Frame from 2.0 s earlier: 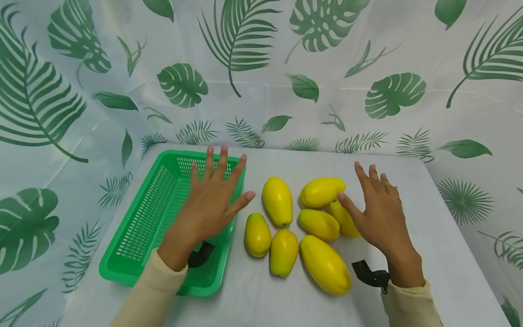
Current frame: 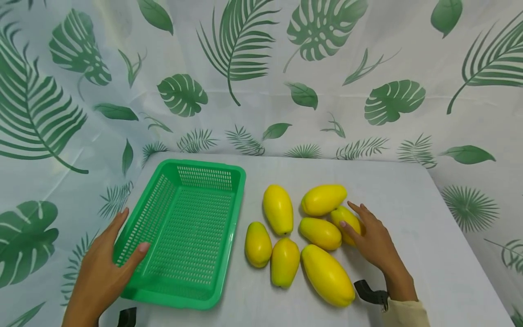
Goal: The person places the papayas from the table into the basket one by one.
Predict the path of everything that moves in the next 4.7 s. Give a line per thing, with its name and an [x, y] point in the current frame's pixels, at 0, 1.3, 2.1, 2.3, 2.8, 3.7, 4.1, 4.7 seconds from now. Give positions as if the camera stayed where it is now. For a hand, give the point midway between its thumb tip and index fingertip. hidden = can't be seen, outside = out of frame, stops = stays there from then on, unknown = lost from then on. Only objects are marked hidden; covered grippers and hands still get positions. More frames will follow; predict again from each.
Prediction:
small yellow papaya: [346, 225] [349, 226] [350, 208] [340, 204] [315, 194] [286, 190] [276, 194] [265, 197]
left hand: [147, 222] [142, 247] [146, 251] [148, 252] [149, 253] [143, 235] [143, 225] [156, 213]
right hand: [352, 211] [354, 214] [358, 197] [348, 193] [325, 183] [292, 181] [282, 184] [270, 188]

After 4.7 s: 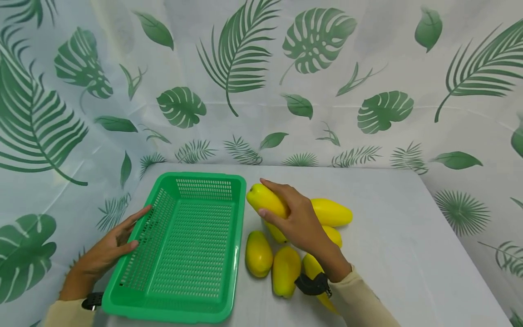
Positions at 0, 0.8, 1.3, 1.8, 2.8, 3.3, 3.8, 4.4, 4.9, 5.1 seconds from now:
green plastic basket: [181, 243] [199, 248] stops
small yellow papaya: [267, 203] [252, 202] [242, 210] [191, 195] stops
long yellow papaya: [330, 213] [330, 213] [330, 213] [330, 213] [330, 213] [330, 213] [330, 213] [330, 213] [317, 209] [316, 209]
left hand: [155, 222] [172, 225] stops
right hand: [269, 195] [255, 200] [251, 203] [269, 202] [327, 193] [344, 195] [348, 200] [339, 208] [329, 205] [328, 206]

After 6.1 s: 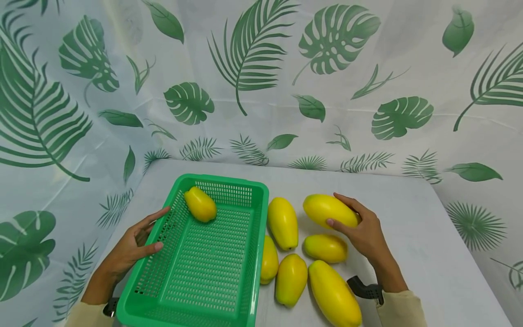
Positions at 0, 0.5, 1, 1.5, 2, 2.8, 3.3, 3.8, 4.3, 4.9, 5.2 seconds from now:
long yellow papaya: [330, 213] [323, 207] [313, 204] [298, 203] [287, 208] [271, 213] [262, 218] [256, 221] [253, 226] [237, 225] [237, 225]
right hand: [339, 206] [332, 201] [321, 198] [307, 199] [296, 202] [279, 208] [270, 212] [262, 216] [260, 218] [268, 215] [274, 215]

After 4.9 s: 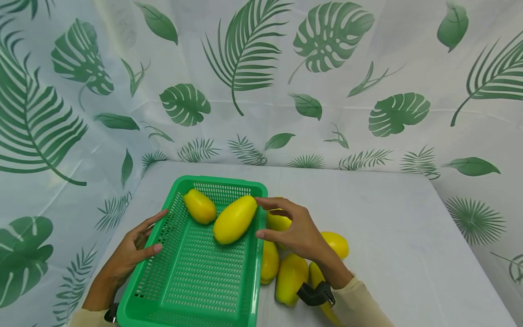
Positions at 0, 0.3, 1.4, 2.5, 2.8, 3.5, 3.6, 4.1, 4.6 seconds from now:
right hand: [266, 215] [272, 214] [296, 215] [316, 219] stops

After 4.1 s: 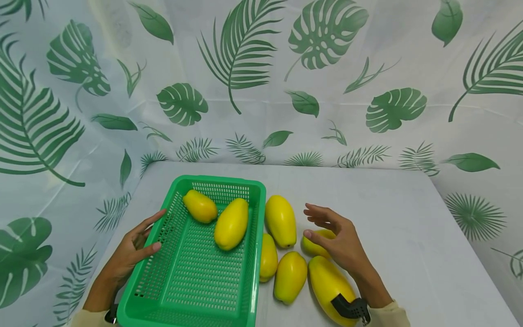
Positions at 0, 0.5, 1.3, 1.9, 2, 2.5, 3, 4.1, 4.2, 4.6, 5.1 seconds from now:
right hand: [314, 217] [313, 218] [303, 215] [286, 214] [283, 214] [274, 214] [274, 215] [281, 213] stops

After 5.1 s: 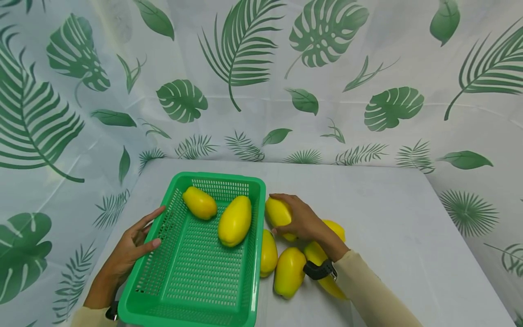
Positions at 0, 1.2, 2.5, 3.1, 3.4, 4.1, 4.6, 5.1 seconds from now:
long yellow papaya: [280, 218] [291, 206] [274, 208] [253, 218] [246, 222] [225, 245] [194, 262] [194, 262]
right hand: [280, 212] [290, 199] [274, 205] [254, 216] [246, 219] [233, 225] [264, 211] [291, 205]

